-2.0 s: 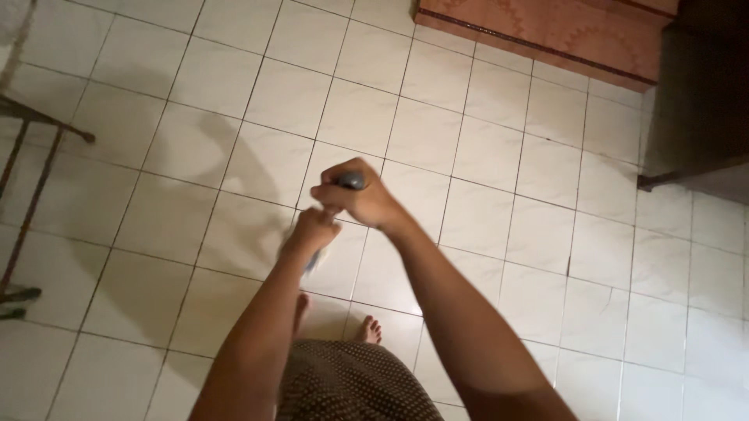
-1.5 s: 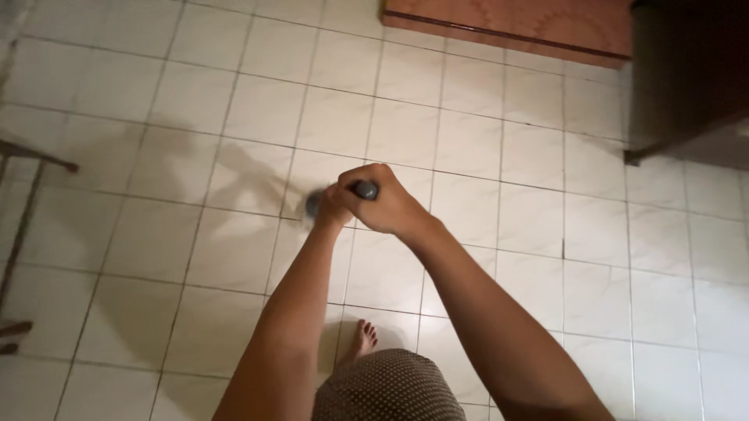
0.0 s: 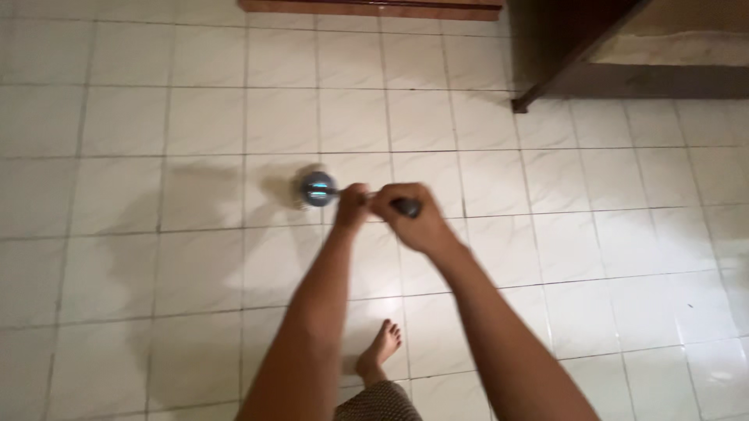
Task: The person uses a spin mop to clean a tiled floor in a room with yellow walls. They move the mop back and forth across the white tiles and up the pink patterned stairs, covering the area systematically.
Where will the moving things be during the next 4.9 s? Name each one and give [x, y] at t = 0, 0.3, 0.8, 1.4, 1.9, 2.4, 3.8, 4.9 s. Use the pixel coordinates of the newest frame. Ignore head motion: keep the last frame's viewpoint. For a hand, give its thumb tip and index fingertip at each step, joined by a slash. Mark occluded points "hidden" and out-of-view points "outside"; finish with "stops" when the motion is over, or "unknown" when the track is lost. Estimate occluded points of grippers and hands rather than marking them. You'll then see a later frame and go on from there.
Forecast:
spin mop with round blue head: [317, 188] [443, 193] [308, 231] [273, 249] [457, 249] [307, 266] [535, 278] [436, 281]
left hand: [376, 198]/[363, 203] [472, 196]/[477, 199] [364, 225]/[355, 229] [334, 245]/[326, 241] [477, 256]/[477, 251] [366, 256]/[357, 258] [542, 296]/[535, 296] [489, 280]/[483, 283]
right hand: [374, 203]/[374, 212] [468, 188]/[479, 208] [382, 202]/[380, 209] [328, 236]/[330, 235] [451, 243]/[464, 255] [367, 246]/[370, 253] [535, 322]/[532, 315] [564, 269]/[562, 285]

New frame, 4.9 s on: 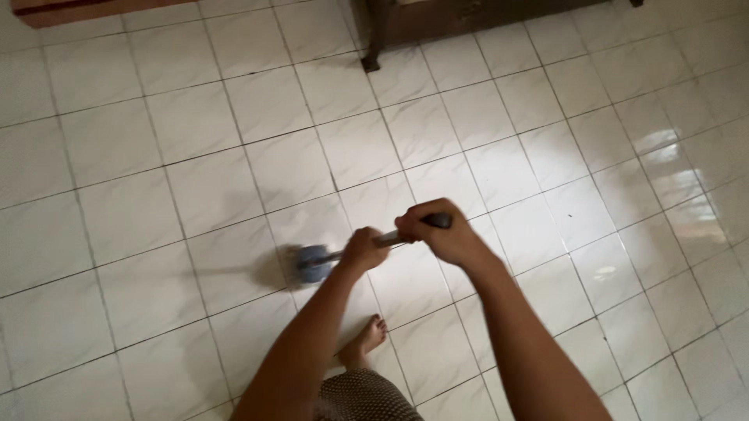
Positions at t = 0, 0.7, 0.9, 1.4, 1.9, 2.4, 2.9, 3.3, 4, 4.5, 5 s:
spin mop with round blue head: [312, 263] [335, 92] [324, 38] [375, 112] [446, 243] [391, 73] [446, 207] [441, 202] [308, 273] [217, 319] [323, 299]
left hand: [386, 244]/[382, 249] [379, 161]/[370, 147] [374, 144]/[364, 104] [435, 117]/[426, 112] [466, 179]/[455, 184] [419, 118]/[415, 125] [473, 163]/[460, 168] [455, 155]/[447, 162] [366, 216]/[357, 218] [291, 268]/[281, 276] [395, 251]/[389, 258]
right hand: [400, 223]/[404, 238] [379, 168]/[388, 169] [368, 116]/[372, 116] [436, 66]/[437, 80] [463, 115]/[476, 132] [433, 114]/[436, 114] [476, 101]/[485, 120] [466, 114]/[472, 131] [367, 185]/[379, 202] [276, 272]/[280, 283] [402, 264]/[407, 276]

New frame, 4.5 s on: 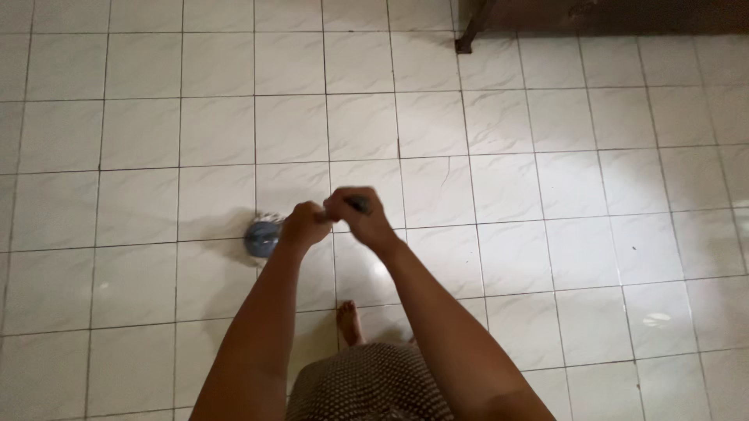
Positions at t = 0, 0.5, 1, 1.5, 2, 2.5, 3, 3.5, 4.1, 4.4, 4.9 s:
spin mop with round blue head: [263, 237] [359, 251] [489, 274] [294, 256] [168, 263] [384, 264] [423, 261] [181, 237] [127, 273] [274, 277] [154, 290]
left hand: [335, 218]/[324, 224] [435, 233]/[427, 238] [503, 279]/[509, 271] [375, 239]/[368, 241] [283, 256]/[279, 258] [464, 270]/[459, 269] [457, 283]/[455, 280] [288, 239]/[284, 243] [257, 248]/[247, 256] [339, 278]/[345, 276] [259, 259]/[253, 261]
right hand: [329, 205]/[330, 216] [450, 229]/[450, 243] [476, 284]/[474, 284] [374, 239]/[378, 248] [263, 265]/[264, 271] [436, 273]/[440, 279] [404, 288]/[407, 283] [264, 244]/[266, 252] [168, 274]/[176, 276] [234, 307]/[247, 300] [146, 290]/[156, 292]

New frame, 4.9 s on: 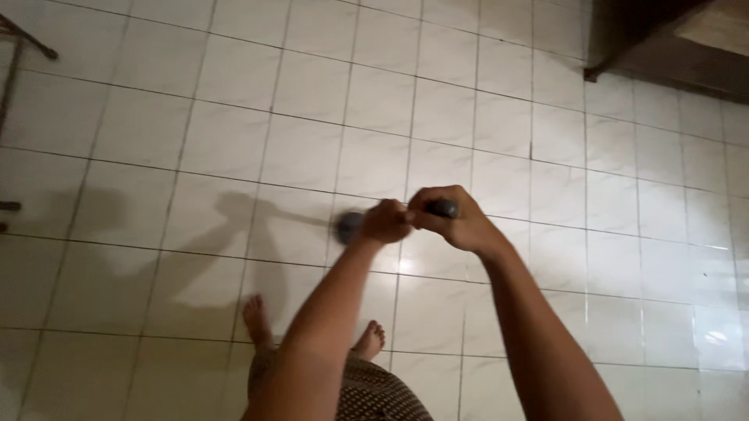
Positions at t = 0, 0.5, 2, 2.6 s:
spin mop with round blue head: [350, 227] [125, 194] [56, 189] outside
left hand: [419, 220]/[405, 222] [231, 221]/[224, 225] [162, 198]/[155, 206] [68, 176]/[80, 187]
right hand: [411, 217]/[412, 221] [215, 235]/[226, 238] [43, 194]/[62, 198] outside

